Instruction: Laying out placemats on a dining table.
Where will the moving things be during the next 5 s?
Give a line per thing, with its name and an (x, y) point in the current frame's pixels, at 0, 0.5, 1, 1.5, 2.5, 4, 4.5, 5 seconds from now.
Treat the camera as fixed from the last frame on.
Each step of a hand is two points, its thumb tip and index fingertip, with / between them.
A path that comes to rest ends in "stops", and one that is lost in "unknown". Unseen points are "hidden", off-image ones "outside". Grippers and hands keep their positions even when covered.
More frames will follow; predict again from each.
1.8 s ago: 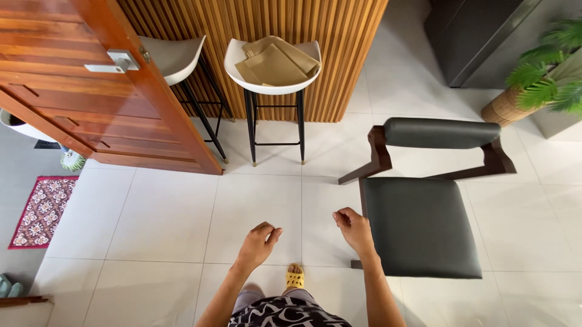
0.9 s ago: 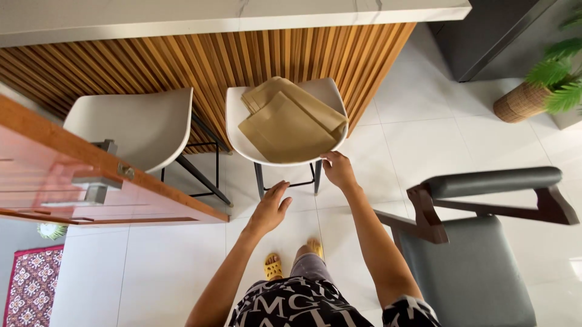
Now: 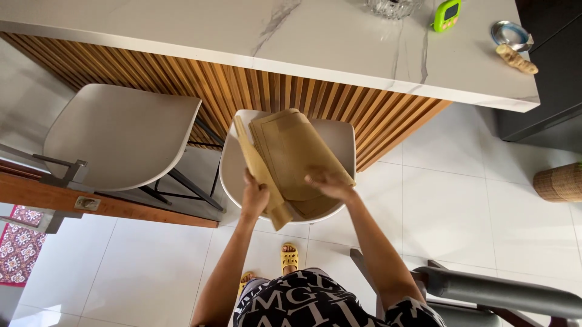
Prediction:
stack of folded tan placemats: (293, 159) (288, 170) (298, 190) (291, 221) outside outside outside outside
left hand: (264, 182)/(250, 161) (245, 192)/(244, 163) (266, 186)/(268, 161) (316, 224)/(302, 193) outside outside outside outside
right hand: (305, 178)/(310, 166) (320, 182)/(325, 179) (335, 196)/(335, 200) (311, 237)/(310, 231) outside outside outside outside

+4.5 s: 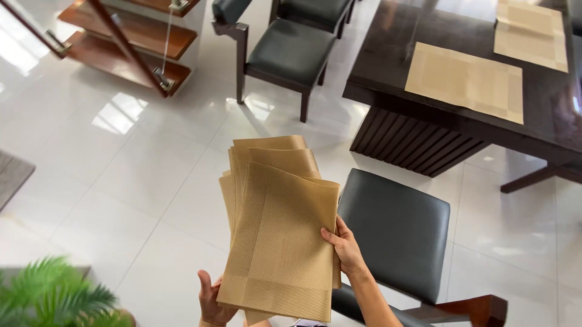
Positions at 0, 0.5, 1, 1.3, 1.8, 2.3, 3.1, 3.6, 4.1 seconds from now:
stack of folded tan placemats: (280, 234) (278, 117) (306, 53) (322, 55) (339, 18) outside outside outside outside
left hand: (199, 270)/(243, 262) (220, 137)/(251, 148) (249, 94)/(278, 102) (292, 97)/(296, 104) (305, 63)/(308, 62) (314, 10)/(318, 9) (350, 12)/(354, 12) outside outside
right hand: (323, 229)/(323, 212) (315, 154)/(322, 149) (336, 102)/(343, 97) (344, 95)/(351, 91) (347, 66)/(362, 64) (381, 25)/(384, 27) (386, 34)/(387, 37) (400, 18)/(403, 30) outside

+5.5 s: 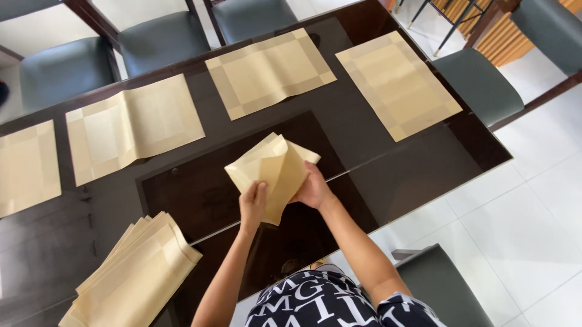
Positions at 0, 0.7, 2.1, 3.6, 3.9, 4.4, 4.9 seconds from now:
tan woven placemat: (273, 174) (281, 178) (306, 183) (303, 162) stops
tan woven placemat: (397, 84) (397, 84) (397, 84) (373, 72) (374, 71) (366, 69) (366, 69)
tan woven placemat: (270, 73) (270, 73) (270, 73) (270, 73) (270, 73) (270, 73) (251, 55)
left hand: (266, 183)/(270, 190) (241, 237)/(232, 238) (285, 240)/(270, 214) (284, 211)/(277, 179) (284, 210)/(277, 178) (285, 191)/(275, 167) (248, 121)/(231, 111)
right hand: (306, 160)/(283, 162) (345, 184)/(345, 182) (346, 196)/(353, 177) (366, 136)/(372, 131) (363, 125)/(368, 117) (350, 113)/(360, 101) (286, 102)/(286, 89)

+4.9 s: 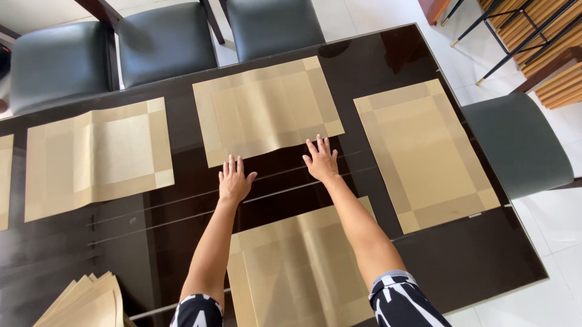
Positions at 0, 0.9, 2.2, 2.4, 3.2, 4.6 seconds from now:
stack of folded tan placemats: (84, 305) (84, 305) (121, 293) (81, 314) outside outside
tan woven placemat: hidden hidden hidden hidden outside (193, 297)
tan woven placemat: (268, 110) (321, 93) stops
left hand: (255, 173)/(238, 155) (240, 191)/(222, 172) outside outside outside (186, 325)/(172, 292)
right hand: (304, 156)/(308, 139) (306, 167)/(312, 150) outside/(150, 323) outside (75, 319)/outside (276, 284)/(291, 261)

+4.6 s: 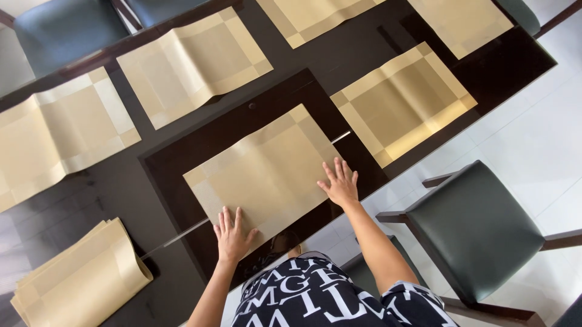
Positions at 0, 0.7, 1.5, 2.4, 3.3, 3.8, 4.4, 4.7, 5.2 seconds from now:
stack of folded tan placemats: (82, 280) (82, 280) (82, 280) (130, 263) outside (12, 250) (28, 264) outside outside
tan woven placemat: (266, 177) (280, 182) (273, 175) stops
tan woven placemat: hidden hidden hidden hidden (99, 254) (169, 202) (186, 222) (157, 241) (160, 242)
left hand: (255, 230)/(235, 209) (259, 232)/(237, 211) (104, 288)/(87, 290) (87, 316)/(103, 308) outside outside (9, 308)/(12, 295) outside outside
right hand: (318, 181)/(325, 161) (330, 184)/(337, 164) (207, 231)/(207, 226) (174, 232)/(179, 228) (148, 243)/(144, 245) (217, 225)/(213, 222) (231, 262)/(229, 248) (172, 264)/(171, 264) (172, 255)/(194, 247)

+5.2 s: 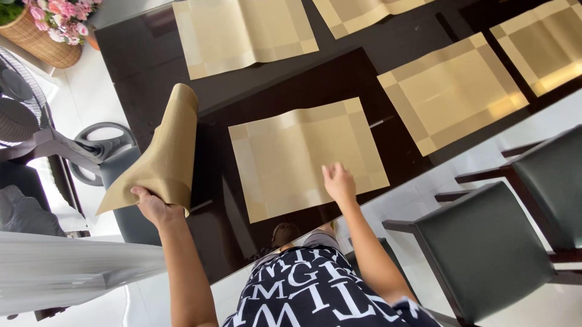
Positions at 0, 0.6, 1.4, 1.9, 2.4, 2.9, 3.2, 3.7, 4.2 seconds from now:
stack of folded tan placemats: (164, 159) (164, 160) (188, 167) (197, 176) (179, 164) (172, 166) stops
tan woven placemat: (307, 158) (308, 155) (321, 154) stops
tan woven placemat: (246, 33) (246, 33) (246, 33) (246, 33) (246, 33) (238, 9) (236, 14) (238, 18) (243, 20)
left hand: (130, 190)/(138, 174) (133, 186)/(137, 174) (142, 175)/(150, 165) (205, 202)/(174, 179) (207, 176)/(198, 158) (220, 94)/(198, 85) (229, 95)/(211, 89) (231, 101)/(212, 90) (168, 177)/(144, 183)
right hand: (322, 168)/(335, 167) (309, 167)/(332, 143) (267, 167)/(265, 125) (200, 157)/(196, 161) (243, 121)/(232, 111) (288, 72)/(294, 59) (289, 66)/(296, 57) (292, 66)/(297, 55) (250, 144)/(246, 145)

